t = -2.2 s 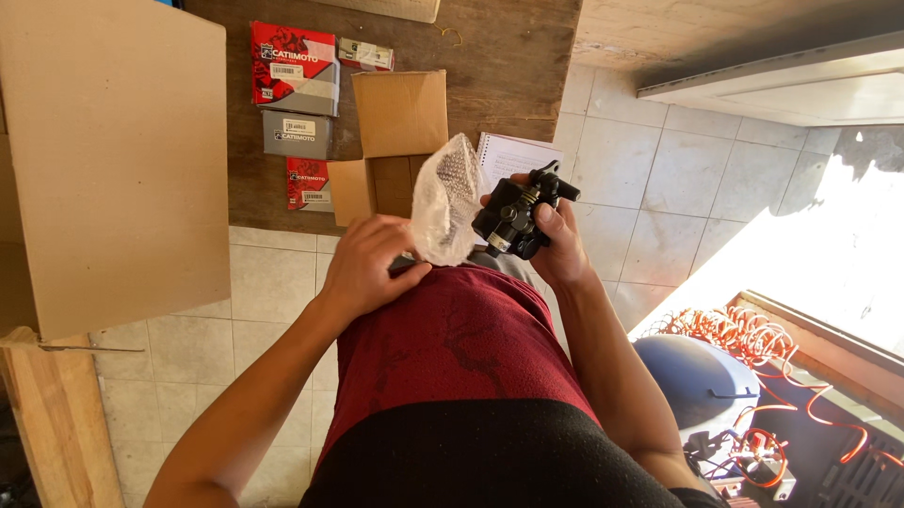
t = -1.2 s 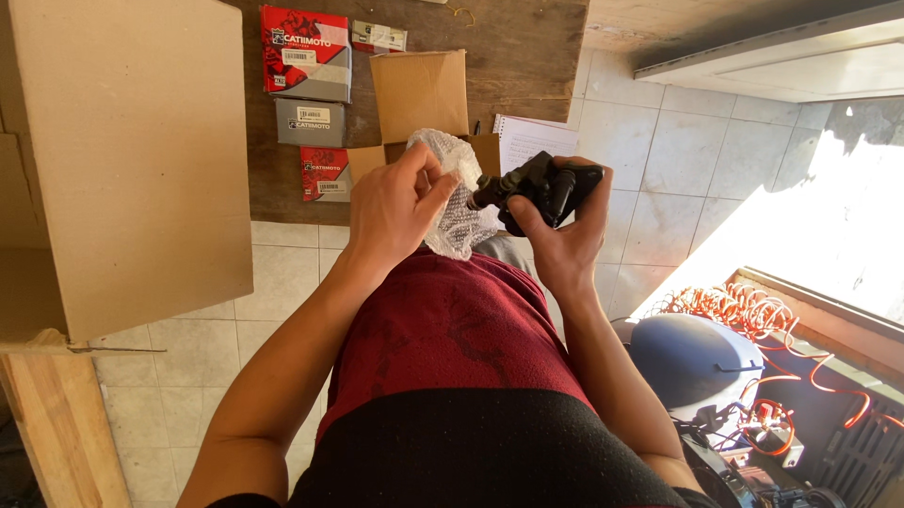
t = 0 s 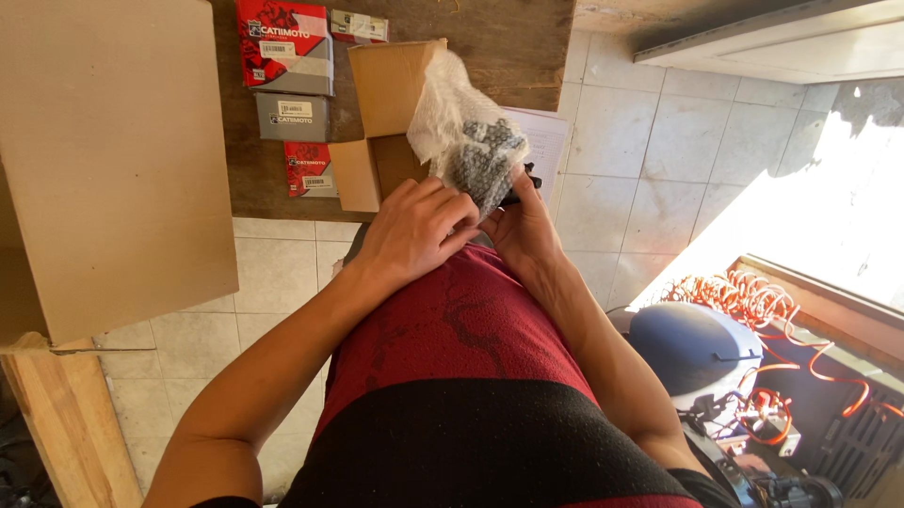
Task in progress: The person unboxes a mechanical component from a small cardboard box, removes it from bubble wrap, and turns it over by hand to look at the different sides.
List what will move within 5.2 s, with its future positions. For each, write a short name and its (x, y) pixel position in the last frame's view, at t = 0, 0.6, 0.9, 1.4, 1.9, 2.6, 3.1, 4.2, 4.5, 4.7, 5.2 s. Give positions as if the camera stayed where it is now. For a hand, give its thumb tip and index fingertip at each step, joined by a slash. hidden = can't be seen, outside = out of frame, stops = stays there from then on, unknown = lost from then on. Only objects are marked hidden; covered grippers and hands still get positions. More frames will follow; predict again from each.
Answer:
black mechanical component: (490, 162) (496, 142) (491, 144) (474, 142) (465, 155) (430, 167) (424, 180) (409, 193) (421, 179) (418, 176) (441, 206)
bubble wrap bag: (465, 130) (479, 125) (479, 105) (451, 123) (452, 152) (426, 167) (424, 182) (425, 213) (418, 171) (417, 173) (444, 207)
left hand: (476, 231)/(463, 223) (490, 206)/(482, 205) (429, 180)/(420, 182) (452, 207)/(438, 211) (481, 254)/(461, 251) (341, 134)/(387, 125) (390, 148)/(441, 157) (389, 149)/(423, 144) (397, 155)/(423, 145) (374, 154)/(417, 144) (389, 169)/(449, 165)
right hand: (512, 168)/(501, 173) (520, 155)/(519, 163) (516, 155)/(509, 149) (501, 156)/(512, 158) (470, 178)/(468, 189) (443, 216)/(471, 208) (429, 232)/(476, 184) (453, 261)/(499, 187) (423, 222)/(436, 200) (445, 207)/(441, 205) (474, 249)/(489, 240)

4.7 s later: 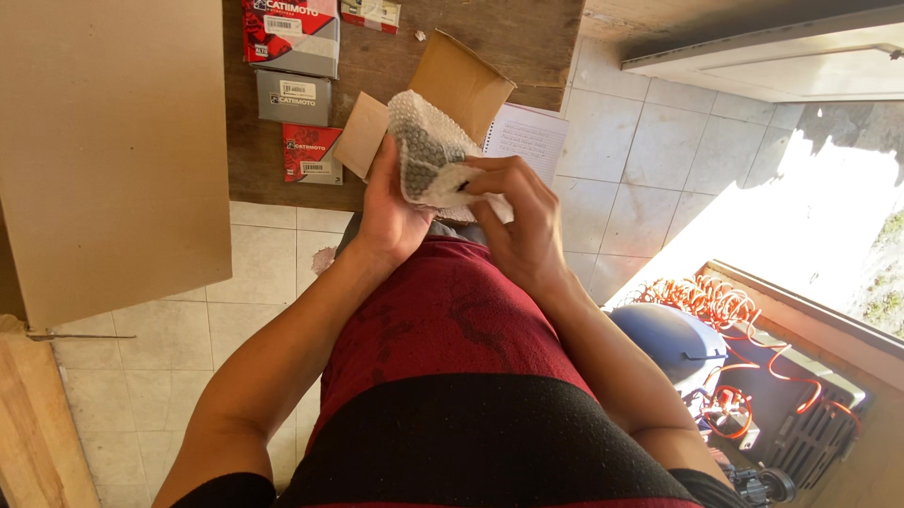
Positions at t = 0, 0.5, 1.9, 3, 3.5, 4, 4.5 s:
black mechanical component: (429, 164) (452, 196) (461, 179) (473, 199) (448, 196) (452, 215) (443, 209)
bubble wrap bag: (435, 159) (462, 195) (479, 148) (497, 170) (475, 166) (474, 197) (464, 192)
left hand: (387, 138)/(429, 131) (402, 154)/(461, 155) (428, 159)/(421, 179) (435, 172)/(459, 159) (476, 225)/(432, 151) (467, 251)/(453, 185) (453, 244)/(441, 178)
right hand: (468, 195)/(466, 193) (502, 238)/(516, 229) (459, 191)/(483, 147) (450, 228)/(480, 169) (476, 210)/(487, 162) (498, 150)/(517, 142) (540, 149)/(545, 124)

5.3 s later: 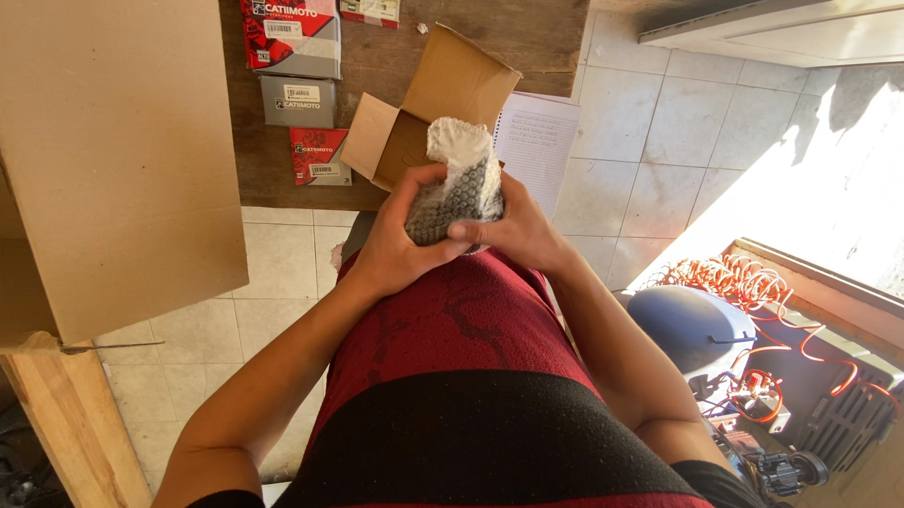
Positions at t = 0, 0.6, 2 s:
black mechanical component: (455, 206) (452, 225) (445, 176)
bubble wrap bag: (458, 186) (450, 208) (444, 173)
left hand: (471, 246)/(447, 171) (434, 157)/(434, 143) (419, 171)/(391, 152)
right hand: (439, 236)/(446, 179) (435, 232)/(448, 171) (412, 224)/(434, 153)

